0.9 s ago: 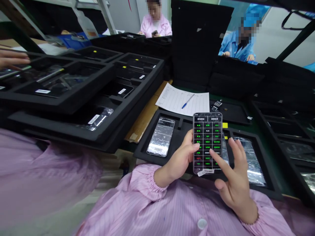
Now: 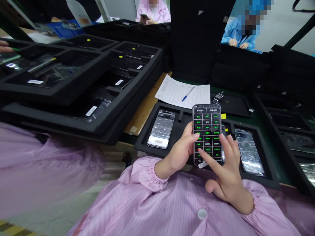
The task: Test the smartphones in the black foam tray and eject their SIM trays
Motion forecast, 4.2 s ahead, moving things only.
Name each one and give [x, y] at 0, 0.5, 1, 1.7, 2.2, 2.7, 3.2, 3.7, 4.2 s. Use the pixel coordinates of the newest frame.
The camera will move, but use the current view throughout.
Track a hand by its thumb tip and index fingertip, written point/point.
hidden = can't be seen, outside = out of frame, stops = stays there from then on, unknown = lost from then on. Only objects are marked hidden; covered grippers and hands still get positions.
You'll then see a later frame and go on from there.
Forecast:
smartphone with yellow sticker: [207, 134] [197, 132] [191, 126] [182, 124] [180, 123] [185, 125] [196, 127] [182, 121] [183, 135]
test SIM tray with white tab: [202, 165] [192, 163] [201, 155] [206, 152] [204, 154] [204, 155] [201, 160] [205, 172] [257, 107]
left hand: [200, 133]/[206, 121] [176, 116]/[203, 116] [170, 114]/[202, 112] [152, 123]/[194, 109] [147, 124]/[193, 108] [155, 121]/[202, 113] [171, 117]/[213, 122] [156, 114]/[194, 110] [170, 118]/[192, 122]
right hand: [207, 193]/[202, 151] [235, 186]/[233, 143] [204, 163]/[204, 164] [208, 158]/[208, 162] [209, 157]/[209, 157] [208, 158]/[203, 158] [207, 158]/[204, 161] [213, 172]/[212, 177] [260, 106]/[263, 101]

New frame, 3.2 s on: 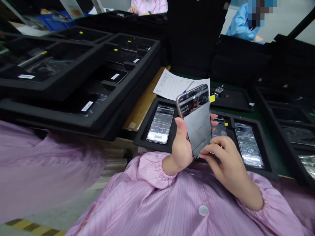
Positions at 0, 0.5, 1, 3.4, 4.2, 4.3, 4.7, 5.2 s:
smartphone with yellow sticker: [196, 121] [181, 115] [184, 129] [190, 124] stops
smartphone with yellow sticker: [220, 127] [220, 127] [220, 127] [220, 127] [226, 133] [228, 133] [231, 130] [215, 129]
test SIM tray with white tab: [201, 154] [204, 165] [258, 100] [251, 104] stops
left hand: [170, 111]/[213, 115] [154, 108]/[193, 104] [169, 113]/[192, 117] [211, 142]/[214, 133] [226, 126]/[230, 129] [226, 124]/[231, 127] [224, 119]/[237, 121] [211, 120]/[215, 118]
right hand: [206, 152]/[203, 155] [212, 165]/[211, 170] [261, 100]/[264, 95] [281, 141]/[277, 124] [255, 149]/[256, 135] [257, 151]/[257, 136] [250, 154]/[246, 139] [250, 107]/[247, 106]

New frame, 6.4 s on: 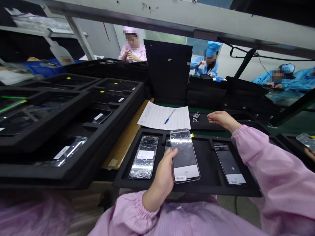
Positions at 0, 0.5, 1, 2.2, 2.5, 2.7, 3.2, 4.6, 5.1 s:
smartphone with yellow sticker: [184, 155] [183, 139] [188, 143] [215, 159] [223, 172] stops
smartphone with wrinkled film: [229, 164] [229, 164] [229, 164] [229, 164] [229, 164] [248, 161] [253, 156] [241, 142] [237, 148]
small SIM tray: [209, 118] [210, 159] [201, 167] hidden hidden hidden hidden hidden hidden
small SIM tray: hidden hidden hidden [248, 158] [249, 159] [250, 159] [269, 185] [241, 174] [242, 174]
left hand: [179, 149]/[181, 145] [175, 133]/[180, 127] [187, 140]/[183, 135] [213, 160]/[206, 145] [234, 179]/[225, 151] [238, 171]/[223, 147] [234, 151]/[232, 147] [230, 141]/[224, 134] [225, 144]/[223, 141]
right hand: [206, 114]/[208, 116] [211, 161]/[210, 162] [204, 169]/[207, 178] [249, 159]/[248, 153] [251, 160]/[249, 160] [253, 162]/[250, 159] [269, 189]/[269, 192] [242, 174]/[242, 184] [244, 177]/[245, 184]

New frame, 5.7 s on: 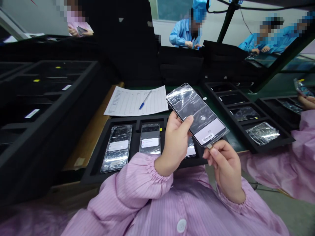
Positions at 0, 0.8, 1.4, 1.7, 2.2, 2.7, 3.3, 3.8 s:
smartphone with wrinkled film: [196, 115] [197, 118] [198, 121] [198, 122] [202, 128] [210, 134] [205, 136] [205, 136]
left hand: [194, 115]/[190, 110] [194, 118]/[190, 111] [194, 121]/[191, 115] [195, 122]/[193, 117] [201, 127]/[197, 122] [220, 129]/[211, 121] [86, 144]/[87, 136] [108, 166]/[115, 155]
right hand: [211, 148]/[211, 155] [206, 149]/[209, 150] [208, 149]/[211, 147] [206, 148]/[212, 146] [228, 142]/[233, 146] [231, 135]/[231, 135] [220, 132]/[226, 125] [153, 169]/[145, 158]

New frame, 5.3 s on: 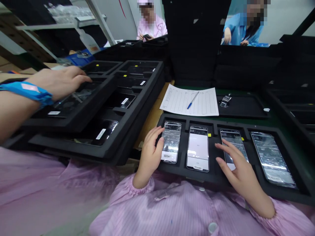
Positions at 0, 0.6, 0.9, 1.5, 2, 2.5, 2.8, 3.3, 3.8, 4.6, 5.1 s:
left hand: [161, 137]/[165, 129] [162, 137]/[165, 130] [162, 137]/[165, 130] [163, 137]/[165, 130] [164, 137]/[165, 128] [167, 136]/[166, 128] [167, 136]/[166, 126] [168, 150]/[171, 143] [160, 169]/[167, 160] [157, 159]/[165, 143] [166, 139]/[168, 130]
right hand: [219, 159]/[216, 147] [219, 159]/[215, 148] [219, 159]/[215, 148] [220, 160]/[216, 149] [288, 153]/[286, 140] [290, 157]/[293, 140] [287, 157]/[294, 142] [211, 166]/[200, 154] [218, 177]/[210, 173] [236, 174]/[227, 164] [258, 164]/[249, 157]

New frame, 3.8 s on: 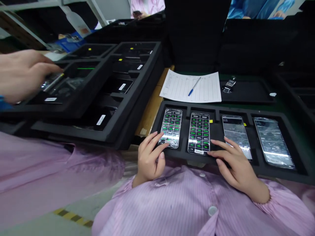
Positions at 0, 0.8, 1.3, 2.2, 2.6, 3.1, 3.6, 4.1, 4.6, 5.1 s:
left hand: [162, 153]/[169, 145] [158, 143]/[166, 128] [166, 125]/[169, 116] [170, 126]/[172, 113] [169, 126]/[172, 115] [168, 126]/[170, 116] [169, 126]/[171, 116] [168, 125]/[168, 117] unknown
right hand: [218, 160]/[210, 157] [237, 156]/[228, 148] [259, 148]/[250, 141] [310, 169]/[292, 164] [273, 169]/[258, 158] [287, 139]/[288, 131] [293, 145]/[288, 135] [289, 144]/[286, 135] [288, 144]/[284, 135] [281, 143]/[277, 135]

